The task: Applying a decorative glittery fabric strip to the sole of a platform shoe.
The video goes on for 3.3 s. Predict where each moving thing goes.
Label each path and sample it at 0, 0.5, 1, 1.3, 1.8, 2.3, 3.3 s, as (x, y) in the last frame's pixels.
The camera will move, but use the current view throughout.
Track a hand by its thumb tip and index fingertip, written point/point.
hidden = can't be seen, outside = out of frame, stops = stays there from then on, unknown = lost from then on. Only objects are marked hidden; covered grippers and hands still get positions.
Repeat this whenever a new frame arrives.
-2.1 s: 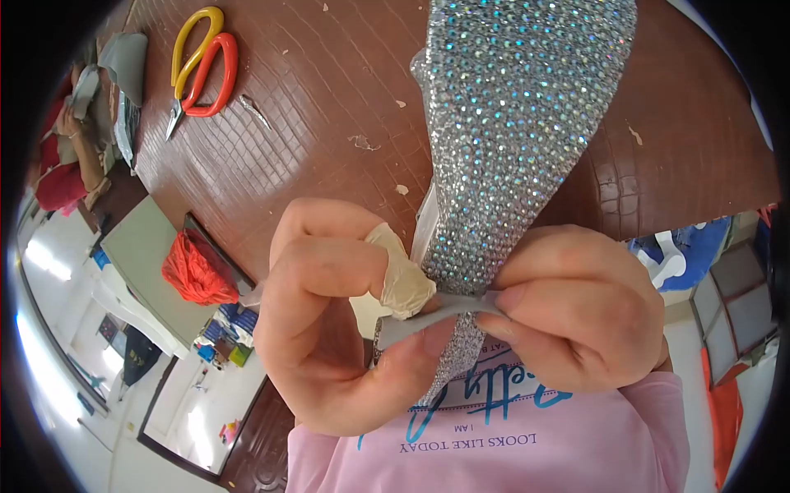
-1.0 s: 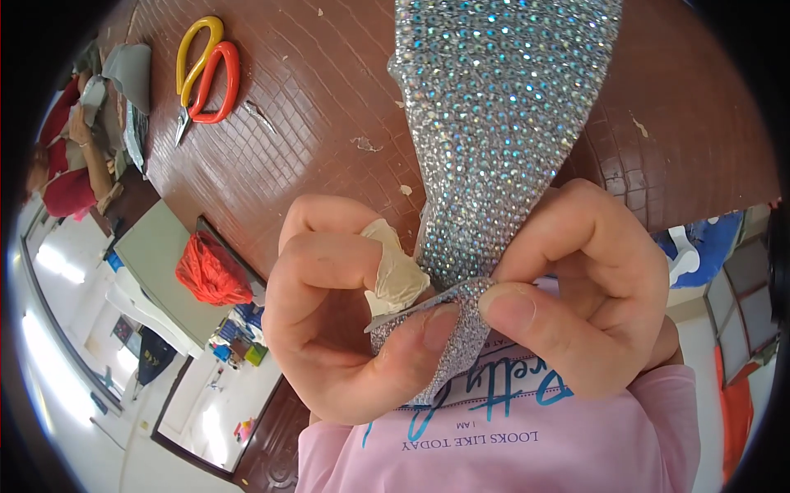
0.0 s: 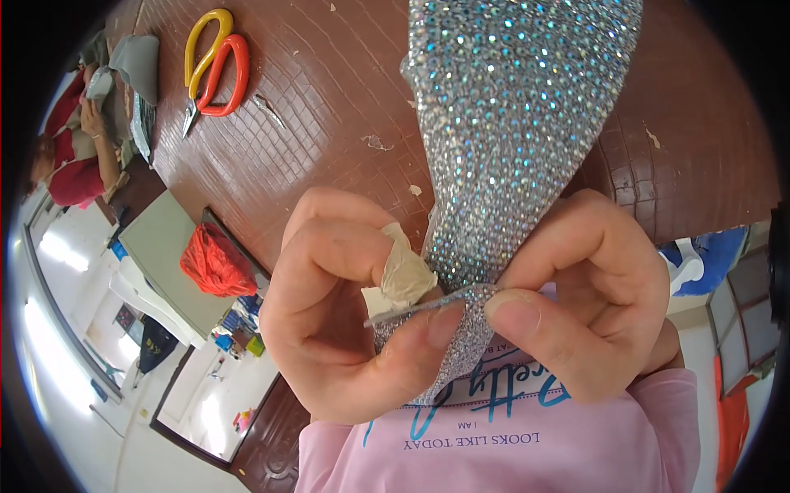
platform sole wrapped in silver rhinestone fabric: (488, 197) (469, 264) (453, 291) (389, 304) (399, 296) (419, 290) (408, 292)
scissors with red and yellow handles: (210, 76) (210, 76) (210, 76) (196, 104) hidden (652, 292) (656, 277)
left hand: (454, 323)/(405, 279) (432, 312)/(409, 254) (451, 298)/(430, 279) (393, 289)/(358, 256) (390, 286)/(349, 238) (408, 316)/(282, 100) (398, 353)/(260, 116)
right hand: (510, 307)/(516, 285) (515, 306)/(508, 288) (213, 47)/(204, 27) (217, 79)/(215, 73) unknown

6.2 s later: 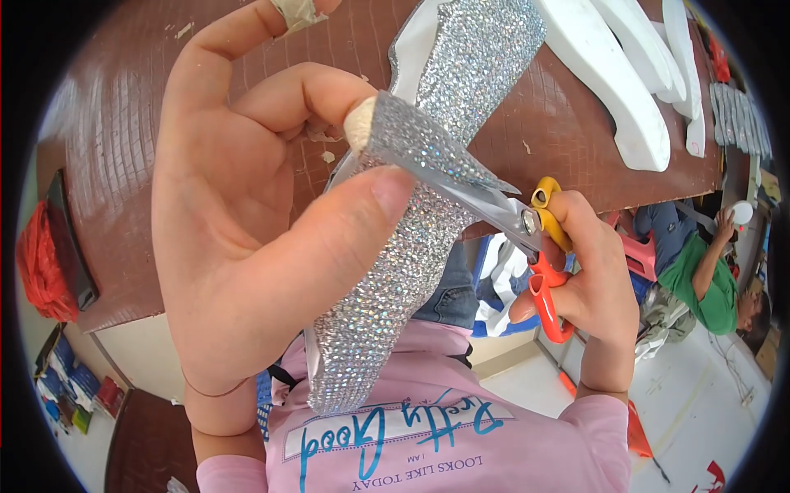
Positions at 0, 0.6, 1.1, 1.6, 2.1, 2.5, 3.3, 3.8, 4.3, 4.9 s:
platform sole wrapped in silver rhinestone fabric: (420, 191) (406, 192) (396, 191) (403, 202) (418, 200) (412, 189) (391, 196) (397, 164) (409, 178) (395, 153)
scissors with red and yellow handles: (531, 232) (531, 222) (545, 217) (540, 205) (534, 203) (656, 120) (147, 41) stops
small rhinestone fabric scrap: hidden hidden hidden (487, 138) hidden hidden hidden (390, 64) hidden hidden
left hand: (403, 181)/(332, 8) (392, 181)/(344, 11) (385, 190)/(331, 11) (372, 186)/(320, 15) (387, 192)/(338, 8) (393, 185)/(356, 24) (386, 121)/(442, 47) (219, 66)/(225, 30) (430, 277)/(391, 192) (429, 256)/(387, 230)
right hand: (496, 321)/(534, 214) (504, 316)/(541, 214) (514, 315)/(558, 207) (523, 300)/(549, 193) (514, 315)/(556, 203) (587, 245)/(617, 131) unknown

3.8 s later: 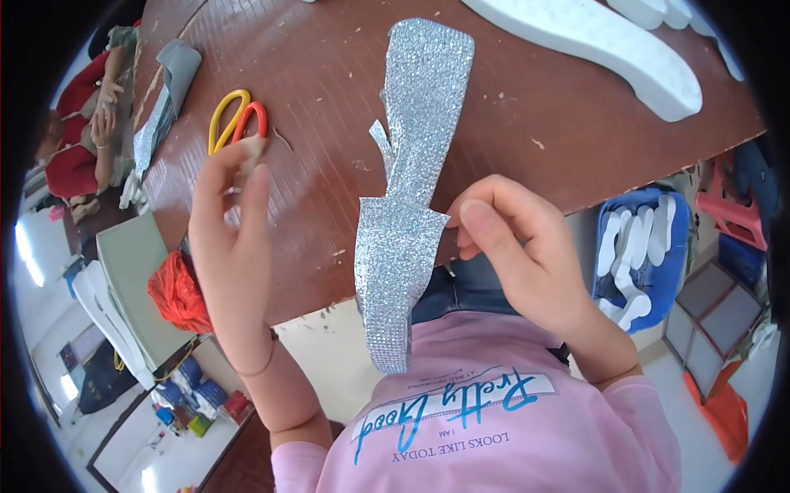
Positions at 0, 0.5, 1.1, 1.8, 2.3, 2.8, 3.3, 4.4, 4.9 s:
platform sole wrapped in silver rhinestone fabric: (407, 203) (416, 211) (415, 193) (411, 194) (423, 189) (429, 165) (426, 168) stops
left hand: (284, 181)/(278, 158) (422, 272)/(392, 226) (419, 259)/(389, 248) (403, 235)/(384, 230) (423, 250)/(390, 225) (421, 236)/(390, 226) (417, 199)/(381, 216) (391, 202)/(382, 225) (411, 206)/(392, 224)
right hand: (472, 219)/(461, 230) (447, 260)/(457, 240) (445, 250)/(456, 237) (443, 245)/(446, 229) (445, 251)/(452, 234) (443, 234)/(466, 218) (446, 217)/(470, 212) (457, 220)/(464, 217) (460, 217)/(468, 219)

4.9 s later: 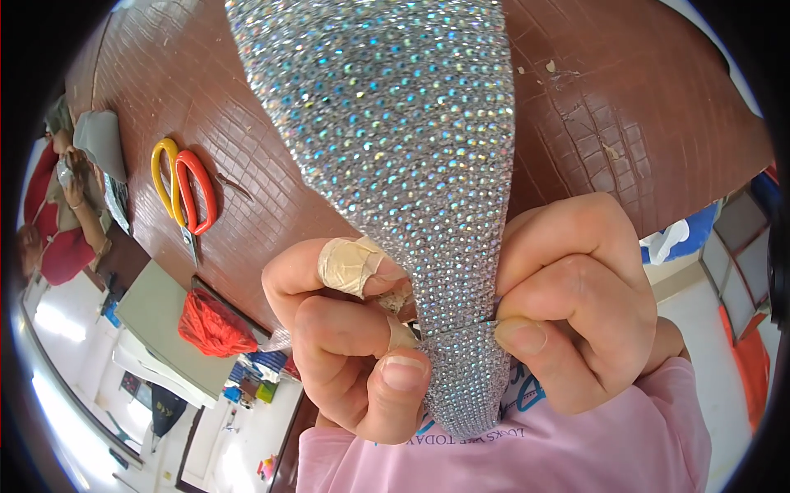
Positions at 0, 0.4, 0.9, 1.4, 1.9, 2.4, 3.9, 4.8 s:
platform sole wrapped in silver rhinestone fabric: (438, 228) (438, 228) (437, 236) (418, 259) (425, 303) (415, 293) (323, 328) (286, 307)
left hand: (419, 369)/(400, 351) (414, 367)/(398, 348) (407, 348)/(408, 334) (355, 292)/(367, 259) (336, 275)/(349, 189) (342, 271)/(350, 191) (358, 355)/(258, 306) (315, 356)/(227, 277)
right hand: (495, 342)/(508, 327) (494, 328)/(498, 318) (488, 328)/(488, 314) (458, 320)/(454, 296) (465, 299)/(450, 286) (466, 252)/(476, 229) (381, 355)/(322, 300) (355, 301)/(264, 265)

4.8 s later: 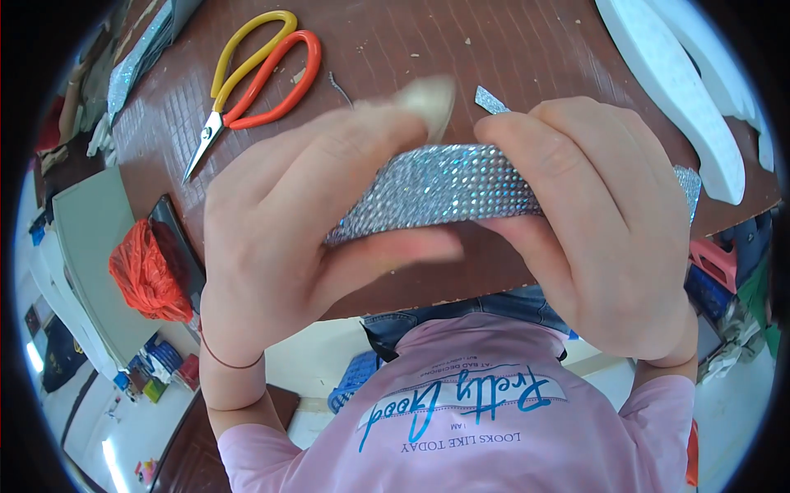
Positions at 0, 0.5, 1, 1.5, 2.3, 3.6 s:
platform sole wrapped in silver rhinestone fabric: (457, 185) (420, 123) (416, 239) outside outside outside
left hand: (456, 254)/(418, 120) (363, 114)/(351, 59) (241, 185)/(212, 91) unknown
right hand: (505, 212)/(489, 130) (480, 112)/(465, 59) (501, 127)/(507, 121) unknown

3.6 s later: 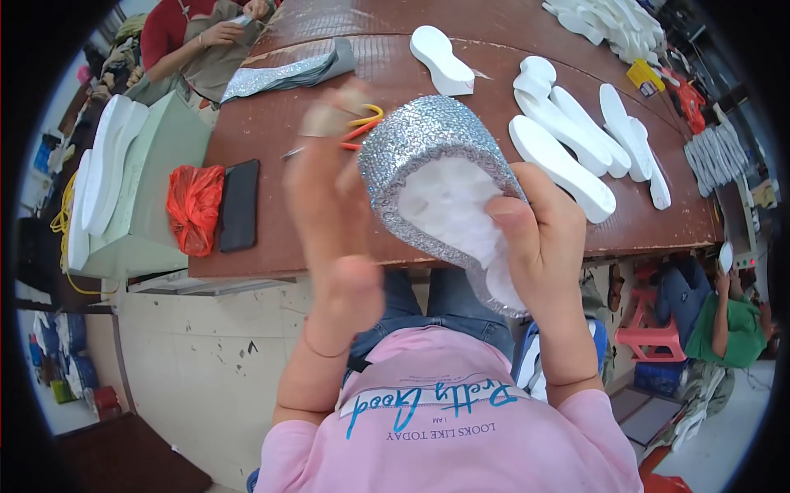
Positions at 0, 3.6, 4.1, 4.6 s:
platform sole wrapped in silver rhinestone fabric: (451, 203) (537, 238) (534, 248) (516, 231)
left hand: (307, 305)/(311, 97) (498, 313)/(495, 162) (511, 301)/(514, 186) (501, 273)/(525, 179)
right hand: (467, 223)/(493, 188) (521, 286)/(585, 182) (520, 294)/(587, 221) (504, 297)/(552, 195)

